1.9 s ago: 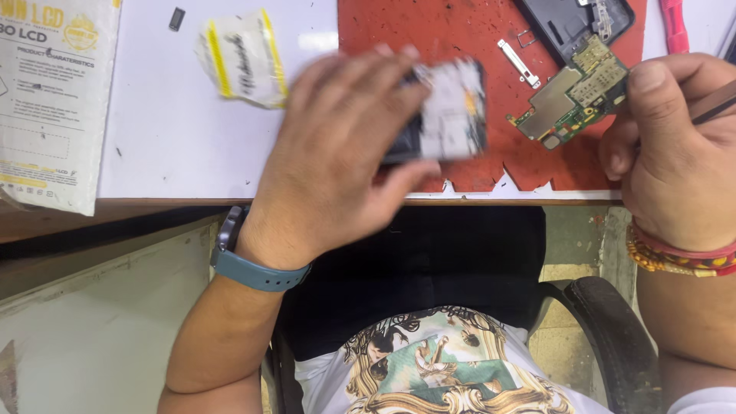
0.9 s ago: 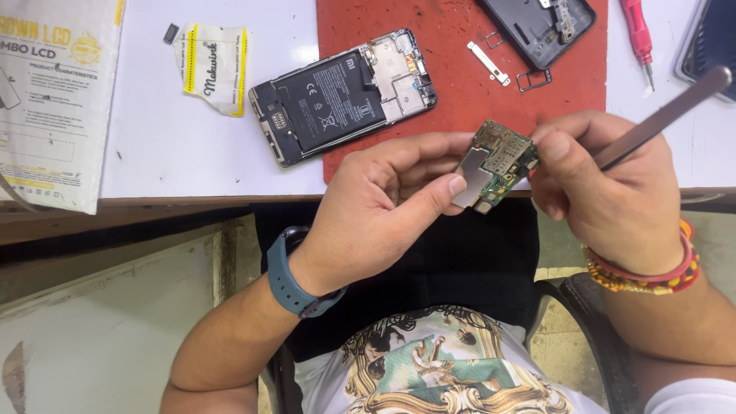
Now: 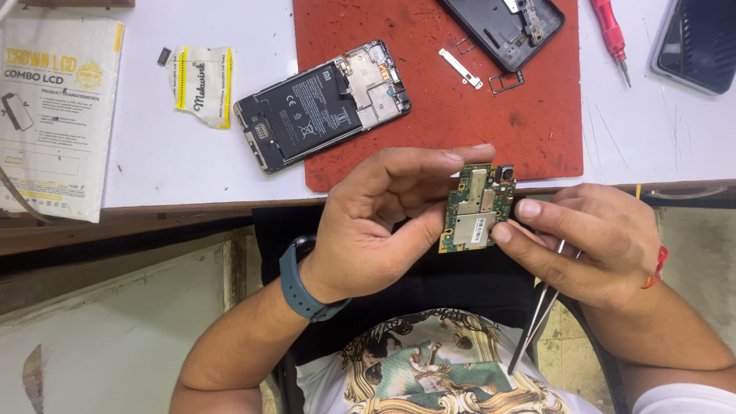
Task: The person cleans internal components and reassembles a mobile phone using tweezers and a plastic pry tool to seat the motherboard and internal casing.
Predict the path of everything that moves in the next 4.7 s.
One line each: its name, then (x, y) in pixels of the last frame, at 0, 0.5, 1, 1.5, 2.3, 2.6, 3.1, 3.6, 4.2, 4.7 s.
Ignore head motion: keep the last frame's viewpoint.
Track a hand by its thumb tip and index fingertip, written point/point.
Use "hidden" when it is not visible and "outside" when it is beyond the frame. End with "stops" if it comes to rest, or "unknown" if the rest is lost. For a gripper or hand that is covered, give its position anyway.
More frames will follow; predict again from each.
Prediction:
green phone motherboard: (477, 208) (483, 201) (484, 200) (502, 240) (496, 243) (502, 242) (522, 258) (524, 263) (524, 268) (526, 269)
metal tweezers: (541, 308) (551, 299) (623, 302) (649, 272) (646, 273) (658, 263) (660, 238) (659, 244) stops
small square metal shield: (474, 230) (479, 221) (486, 222) (517, 257) (513, 260) (520, 252) (544, 258) (546, 263) stops
small black camera module: (505, 175) (511, 176) (490, 165) (485, 209) (477, 210) (473, 223) (477, 263) (478, 271) (479, 276) (481, 278)
left hand: (442, 213)/(447, 176) (445, 207)/(442, 162) (442, 212)/(444, 170) (463, 263)/(441, 227) (459, 261)/(439, 220) (471, 265)/(449, 215) (519, 307)/(524, 225) (520, 311)/(522, 232) (520, 315)/(520, 237) (524, 315)/(523, 238)
right hand: (506, 237)/(499, 231) (508, 220)/(510, 222) (505, 235)/(540, 200) (557, 266)/(565, 221) (557, 265)/(558, 225) (567, 246)/(573, 207) (566, 228)/(575, 208) (568, 232)/(582, 215) stops

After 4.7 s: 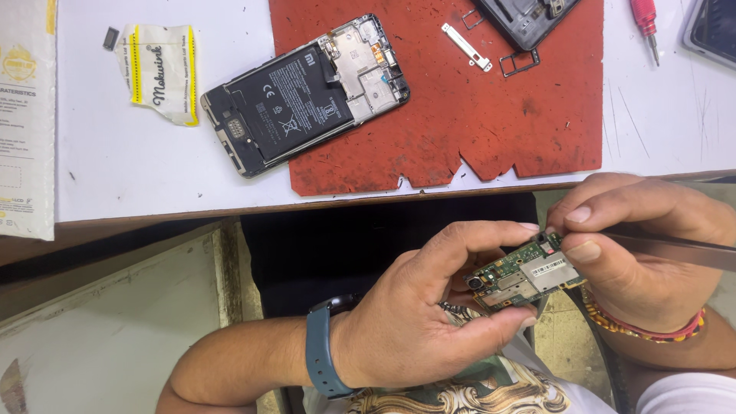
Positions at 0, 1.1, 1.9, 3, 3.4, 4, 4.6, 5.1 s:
green phone motherboard: (526, 273) (524, 272) (502, 225) (520, 230) (519, 220) (508, 210) (496, 195) (504, 199)
metal tweezers: (669, 250) (670, 247) (673, 244) (656, 331) (625, 306) (565, 274) (549, 260) (565, 300)
left hand: (523, 324)/(521, 241) (523, 326)/(519, 240) (495, 272)/(512, 195) (473, 264)/(514, 222) (475, 255)/(514, 212) (465, 239)/(494, 201) (458, 222)/(488, 180) (465, 225)/(502, 184)
right hand: (574, 237)/(586, 213) (573, 235)/(583, 213) (546, 230)/(563, 187) (544, 223)/(562, 215) (534, 206)/(568, 201) (498, 209)/(553, 198) (490, 197)/(533, 187) (503, 217)/(561, 205)

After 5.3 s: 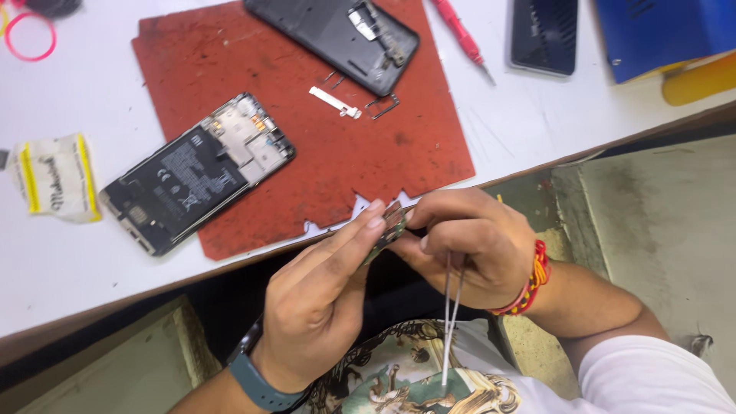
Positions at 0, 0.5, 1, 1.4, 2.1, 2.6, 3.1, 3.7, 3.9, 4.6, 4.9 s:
green phone motherboard: (388, 230) (351, 229) (328, 198) (329, 198) (324, 216) (351, 228) (377, 229) (387, 230) (385, 231) (387, 250) (384, 246)
metal tweezers: (451, 313) (448, 300) (420, 187) (449, 193) (403, 306) (425, 274) (431, 300) (432, 318) (429, 324) (436, 332) (430, 322)
small square metal shield: hidden (376, 229) (376, 150) (366, 160) stops
left hand: (369, 254)/(379, 216) (358, 239)/(356, 195) (313, 222)/(330, 182) (314, 228)/(331, 186) (286, 245)/(309, 168) (346, 260)/(352, 184) (347, 283)/(365, 210) (353, 285)/(370, 212) (356, 284)/(367, 213) (363, 284)/(368, 215) (361, 277)/(373, 206)
right hand: (394, 244)/(432, 232) (387, 241)/(407, 227) (394, 154)/(399, 147) (389, 174)/(392, 151) (371, 234)/(363, 229) (372, 233)/(383, 215) (378, 237)/(387, 227) (384, 246)/(412, 248) (381, 246)/(414, 252) (395, 258)/(422, 259) (390, 250)/(415, 251)

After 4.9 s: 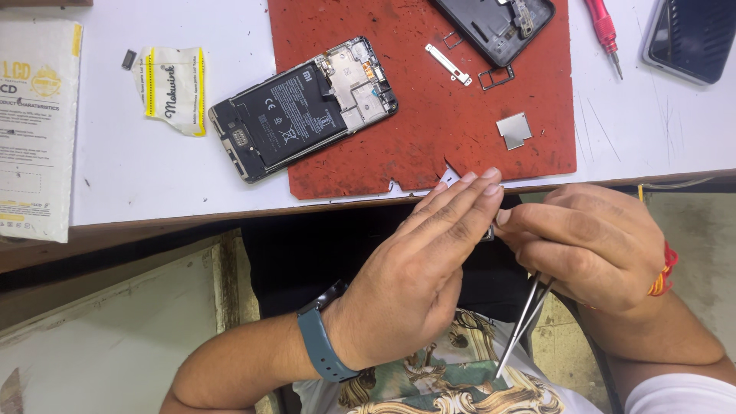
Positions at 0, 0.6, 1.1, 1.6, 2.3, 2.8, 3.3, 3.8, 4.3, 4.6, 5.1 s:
green phone motherboard: (492, 228) (481, 214) (474, 210) (464, 206) (454, 198) (414, 179) (428, 187) (452, 201) (451, 206) (445, 194) (455, 206)
metal tweezers: (526, 316) (515, 302) (488, 267) (489, 290) (490, 261) (601, 175) (591, 169) (585, 222) (489, 350) (479, 316) (503, 277)
long notched metal shield: hidden hidden hidden (463, 219) (457, 208) (523, 149) (518, 122) stops
left hand: (452, 253)/(498, 184) (443, 250)/(478, 165) (441, 245)/(472, 165) (441, 235)/(456, 148) (429, 228)/(436, 135) (397, 191)/(389, 99) (411, 201)/(399, 107) (435, 215)/(439, 125) (405, 176)/(447, 136) (365, 170)/(450, 125) (422, 266)/(460, 150)
right hand: (493, 234)/(529, 240) (489, 229)/(508, 231) (461, 224)/(506, 208) (465, 225)/(491, 223) (472, 207)/(483, 195) (535, 154)/(563, 121) (531, 133)/(559, 113) (492, 200)/(498, 174) (467, 277)/(447, 264) (437, 255)/(446, 240) (446, 253)/(457, 237)

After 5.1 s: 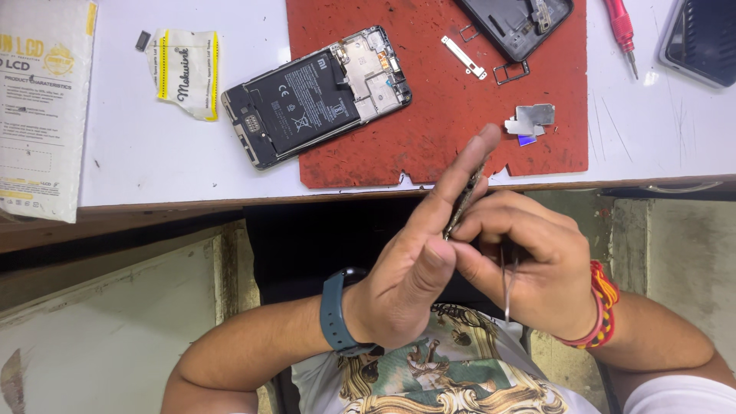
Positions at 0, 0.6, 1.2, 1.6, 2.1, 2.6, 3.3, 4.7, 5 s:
green phone motherboard: (463, 201) (457, 194) (350, 145) (346, 148) (354, 146) (361, 145) (368, 144) stops
metal tweezers: (507, 276) (487, 273) (451, 45) (391, 20) (385, 31) (377, 48) (388, 41) (387, 54) (385, 57)
small black camera module: hidden hidden (414, 52) (376, 31) hidden hidden hidden hidden hidden
left hand: (434, 253)/(471, 145) (419, 206)/(453, 135) (290, 163)/(329, 98) (294, 160)/(330, 99) (311, 157)/(338, 97) (325, 154)/(345, 97) (329, 149)/(351, 93) (316, 137)/(361, 84) (315, 138)/(363, 84)
right hand: (451, 250)/(462, 235) (442, 242)/(458, 222) (429, 70)/(441, 52) (391, 47)/(406, 34) (400, 38)/(374, 20) (395, 47)/(367, 34) (393, 46)/(382, 28) (397, 50)/(385, 33) (392, 56)/(383, 30)

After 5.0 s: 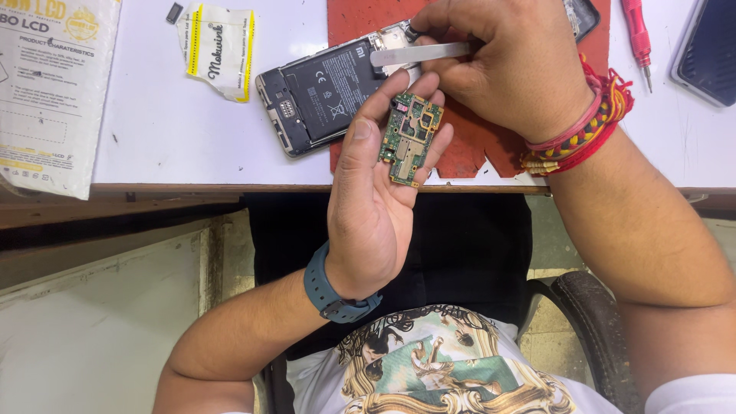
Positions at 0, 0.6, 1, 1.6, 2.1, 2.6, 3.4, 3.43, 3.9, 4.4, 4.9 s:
green phone motherboard: (411, 138) (416, 141) (425, 138) (423, 147) (419, 144) (422, 145) (419, 144) (421, 144) (424, 147) (427, 150) (430, 154)
metal tweezers: (425, 53) (472, 10) (431, 34) (418, 61) (423, 58) (451, 24) (427, 16) (431, 14) (408, 58) (466, 13) (434, 35)
left hand: (358, 125)/(405, 76) (378, 128)/(413, 88) (421, 149)/(425, 91) (377, 132)/(421, 87) (341, 126)/(416, 91) (346, 126)/(420, 93) (349, 126)/(418, 91) (350, 126)/(419, 91) (355, 130)/(420, 92) (361, 131)/(422, 94) (371, 137)/(426, 100)
right hand: (431, 53)/(428, 25) (461, 19)/(453, 11) (444, 37)/(439, 21) (438, 50)/(433, 34) (444, 49)/(430, 35) (443, 22)/(449, 12) (438, 28)/(416, 3) (441, 29)/(417, 4) (449, 40)/(427, 27) (492, 36)/(471, 13) (461, 38)/(431, 26)

